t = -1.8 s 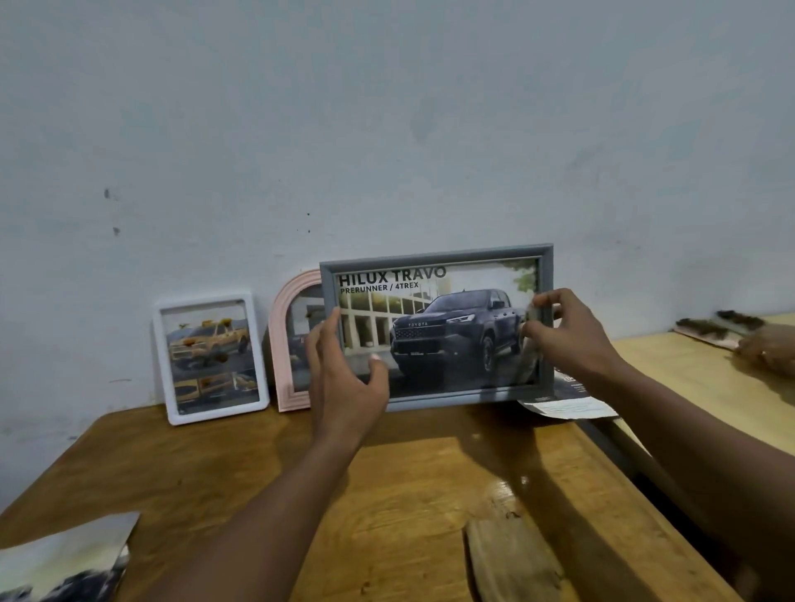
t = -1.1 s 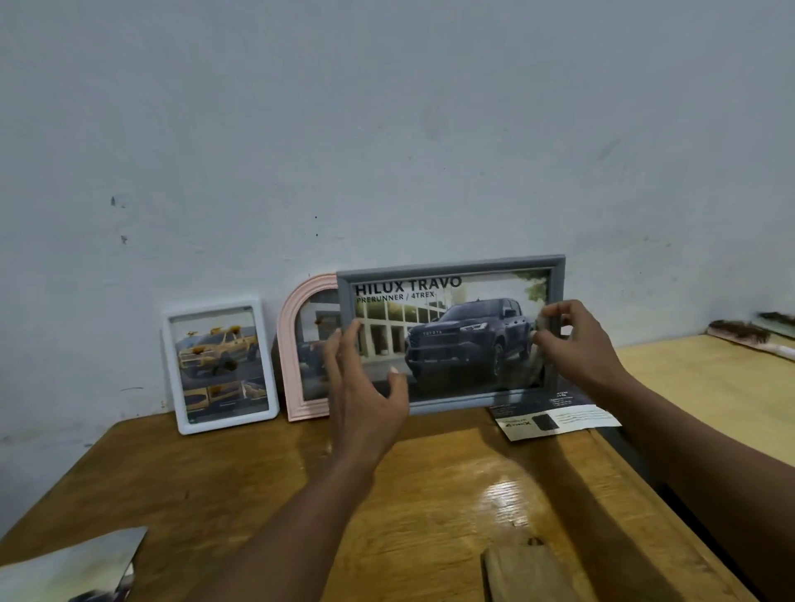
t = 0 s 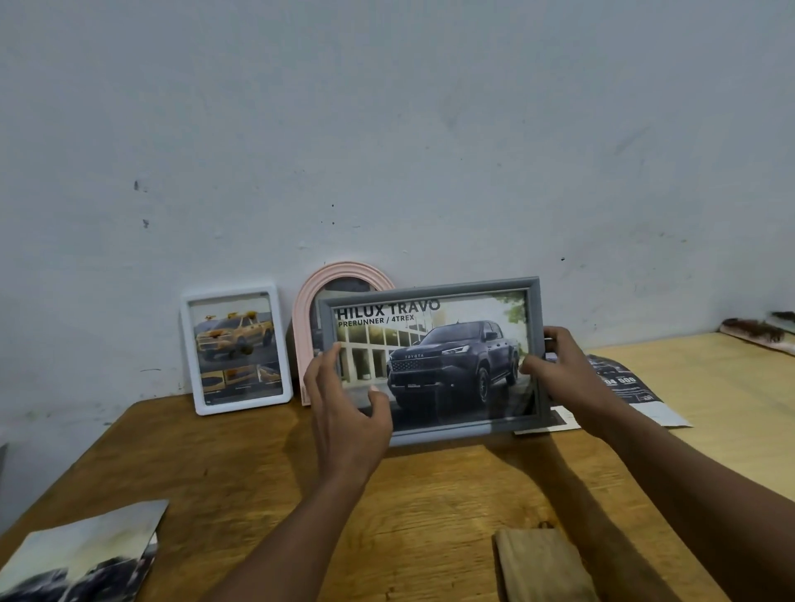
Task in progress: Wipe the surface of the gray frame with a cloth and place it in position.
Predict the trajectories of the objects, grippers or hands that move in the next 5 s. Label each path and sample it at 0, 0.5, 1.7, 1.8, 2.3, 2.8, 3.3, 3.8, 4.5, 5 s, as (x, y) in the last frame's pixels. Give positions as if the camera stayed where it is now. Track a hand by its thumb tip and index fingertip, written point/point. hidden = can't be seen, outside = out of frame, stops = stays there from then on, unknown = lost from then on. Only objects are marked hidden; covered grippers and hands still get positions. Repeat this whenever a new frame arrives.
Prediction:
gray rectangular picture frame: (434, 365) (508, 312) (483, 314) (485, 314) (484, 318) (489, 315) (493, 317) (485, 318) stops
pink arched picture frame: (333, 298) (333, 298) (333, 298) (333, 298) (333, 298) (333, 298) (333, 298) (333, 298) (333, 298) (289, 310)
arched dark truck picture with blank back: (333, 298) (333, 298) (333, 298) (333, 298) (333, 298) (333, 298) (333, 298) (333, 298) (333, 298) (300, 311)
blue car brochure: (621, 395) (621, 395) (621, 395) (621, 395) (592, 381) (586, 408) (589, 413) (591, 413) (572, 434) (523, 438)
left hand: (377, 390)/(340, 342) (470, 341)/(433, 289) (487, 375)/(466, 326) (488, 390)/(471, 346) (483, 397)/(474, 368) (477, 392)/(468, 362) (481, 391)/(473, 362) (498, 388)/(497, 361) (489, 382)/(488, 359) (340, 349)/(327, 326)
right hand: (519, 358)/(531, 331) (570, 313)/(590, 288) (534, 346)/(548, 319) (518, 374)/(523, 352) (495, 413)/(500, 388) (497, 419)/(495, 394) (513, 430)/(504, 399) (523, 417)/(522, 396) (508, 416)/(501, 399) (400, 346)/(407, 329)

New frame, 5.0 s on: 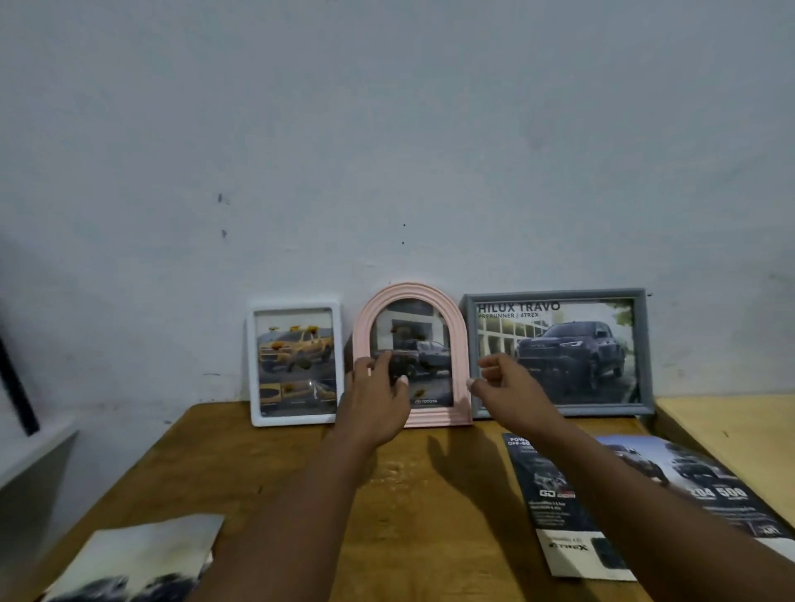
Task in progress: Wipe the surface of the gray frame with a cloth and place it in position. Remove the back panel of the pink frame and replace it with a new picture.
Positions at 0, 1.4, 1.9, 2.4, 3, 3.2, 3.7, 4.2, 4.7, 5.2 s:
pink arched picture frame: (411, 355) (443, 494) (355, 540) (384, 582) (381, 576) (382, 575) (373, 569) (320, 554) stops
brown arched back panel: hidden hidden (344, 561) (375, 593) (373, 580) (371, 578) (364, 561) (348, 493) (509, 494) (506, 518)
arched dark truck picture with blank back: (412, 353) (432, 478) hidden hidden hidden hidden hidden hidden (295, 563) (295, 563)
left hand: (403, 375)/(389, 349) (355, 414)/(345, 394) (311, 416)/(286, 390) (341, 492)/(322, 458) (333, 475)/(320, 447) (333, 475)/(320, 448) (339, 482)/(314, 440) (323, 425)/(297, 381) (465, 504)/(441, 448) (454, 509)/(437, 463)
right hand: (470, 380)/(476, 360) (435, 383)/(439, 366) (375, 468)/(382, 458) (360, 506)/(373, 473) (345, 485)/(350, 457) (332, 469)/(346, 451) (337, 424)/(348, 411) (410, 409)/(413, 384) (535, 425)/(542, 403) (541, 462)/(541, 442)

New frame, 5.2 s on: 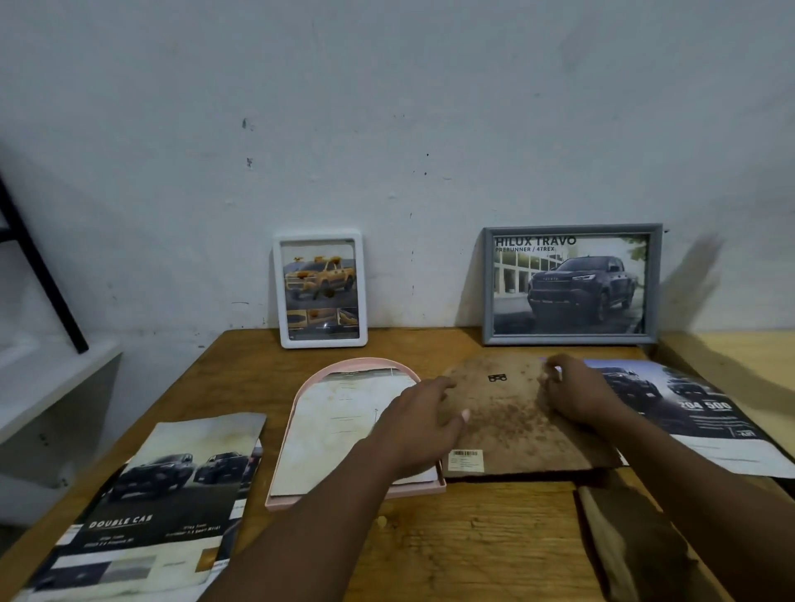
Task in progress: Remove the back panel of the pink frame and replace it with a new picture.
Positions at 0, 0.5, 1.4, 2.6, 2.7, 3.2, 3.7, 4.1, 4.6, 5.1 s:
brown arched back panel: (515, 418) (497, 424) (493, 429) stops
arched dark truck picture with blank back: (348, 429) (348, 429) (345, 443) (671, 411) (679, 419) (671, 427) (515, 453) stops
arched car picture with dashboard print: hidden hidden hidden hidden hidden hidden hidden (245, 546) (225, 550) (219, 533)
Double Cab car brochure: (159, 504) (159, 504) (159, 504) (159, 504) (159, 504) (159, 504) (159, 504) (182, 508) (170, 507) (158, 501)
left hand: (470, 411)/(455, 376) (436, 388)/(430, 361) (346, 411)/(330, 378) (594, 395)/(585, 378) (606, 411)/(596, 393) (618, 426)/(600, 405) (409, 399)/(405, 359) (204, 481)/(201, 448) (182, 478)/(176, 451) (180, 470)/(175, 442)
right hand: (549, 379)/(549, 364) (511, 386)/(519, 366) (384, 404)/(377, 363) (657, 363)/(647, 348) (661, 380)/(652, 365) (648, 411)/(644, 405) (426, 380)/(422, 354) (236, 491)/(230, 454) (225, 485)/(225, 439) (214, 464)/(199, 420)

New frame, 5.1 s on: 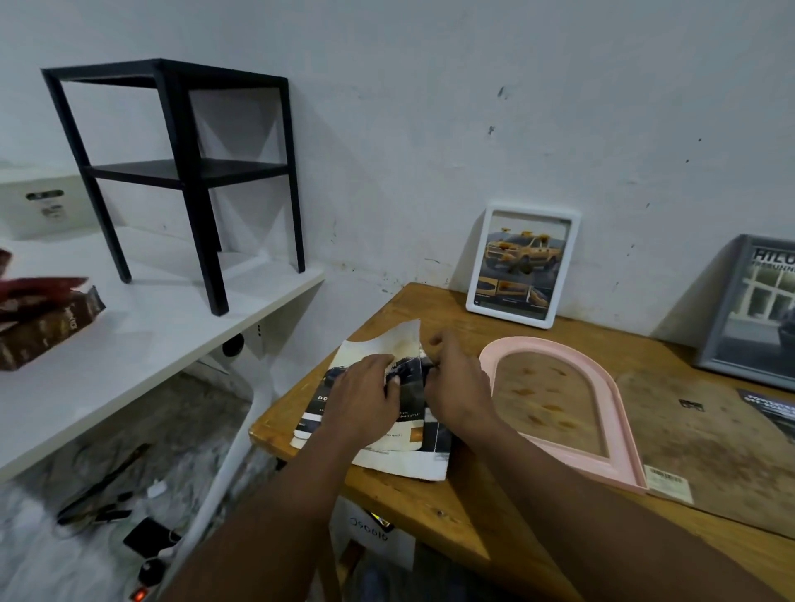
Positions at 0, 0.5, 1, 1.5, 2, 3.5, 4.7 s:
brown arched back panel: (717, 452) (717, 452) (717, 452) (707, 453) (717, 454) (562, 404) (560, 410)
arched car picture with dashboard print: (429, 434) (505, 383) (550, 404) (558, 407) (553, 402) hidden hidden
left hand: (398, 375)/(392, 352) (417, 392)/(410, 362) (506, 392)/(498, 366) (526, 383)/(515, 348) (556, 392)/(538, 369) (528, 380)/(517, 358) (554, 376)/(548, 342)
right hand: (431, 378)/(427, 338) (553, 346)/(542, 318) (587, 381)/(582, 364) (676, 402)/(711, 386) (743, 438)/(794, 430) (587, 393)/(603, 384) (560, 368)/(560, 354)

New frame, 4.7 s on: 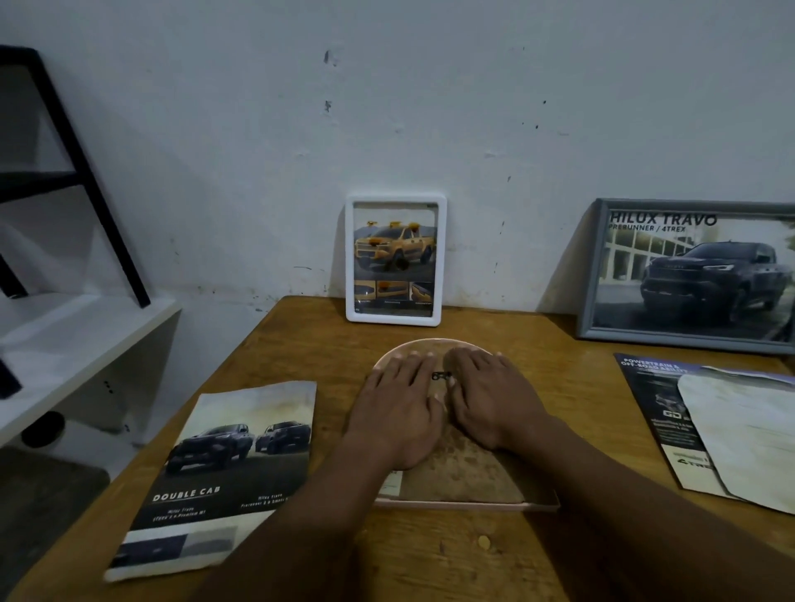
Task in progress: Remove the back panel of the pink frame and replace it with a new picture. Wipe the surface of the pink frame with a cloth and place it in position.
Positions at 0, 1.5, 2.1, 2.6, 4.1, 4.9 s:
pink arched picture frame: (450, 428) (574, 420) (560, 406) (530, 426) (557, 458) (532, 435)
brown arched back panel: (450, 432) (575, 418) hidden hidden hidden hidden
arched car picture with dashboard print: hidden hidden hidden (521, 406) (532, 426) (517, 442)
brown cloth: outside outside outside outside outside (502, 416)
left hand: (440, 389)/(432, 348) (518, 396)/(487, 358) (518, 264)/(492, 255) (481, 404)/(451, 365) (633, 459)/(636, 395) (466, 390)/(452, 331)
right hand: (446, 378)/(447, 358) (666, 350)/(647, 347) (562, 310)/(552, 287) (564, 412)/(577, 380) outside/(772, 492) (495, 393)/(471, 379)

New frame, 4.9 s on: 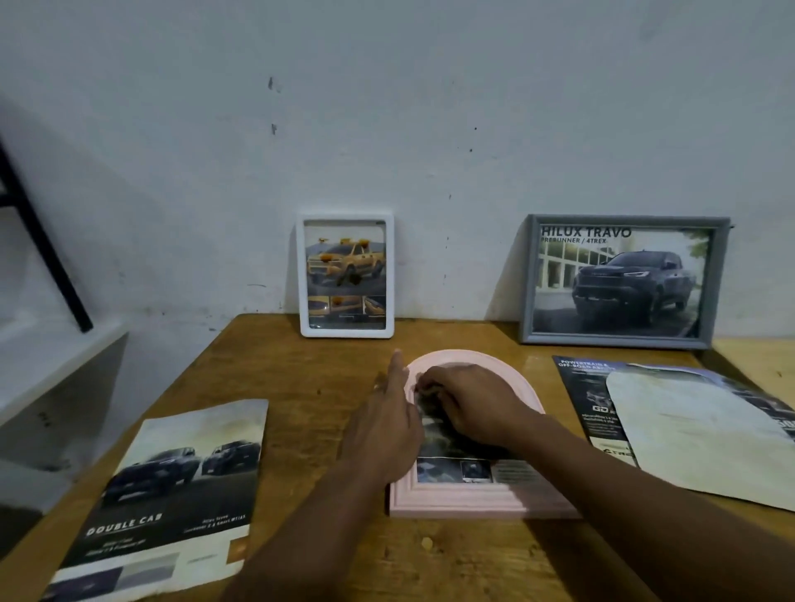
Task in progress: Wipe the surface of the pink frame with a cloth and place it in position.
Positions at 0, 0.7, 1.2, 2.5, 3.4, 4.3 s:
pink arched picture frame: (472, 437) (469, 432) (471, 430) (456, 417) (465, 426) (480, 433)
arched car picture with dashboard print: (462, 444) (452, 425) (464, 425) (453, 411) (463, 419) (480, 423)
brown cloth: (437, 420) (482, 460) (442, 429) (503, 469) (562, 538) hidden
left hand: (414, 399)/(399, 342) (415, 393)/(398, 354) (400, 386)/(402, 364) (397, 389)/(396, 361) (406, 397)/(405, 368) (470, 415)/(458, 386)
right hand: (441, 399)/(419, 388) (465, 416)/(477, 376) (451, 425)/(422, 388) (489, 457)/(477, 414) (526, 483)/(503, 455) (499, 387)/(487, 377)

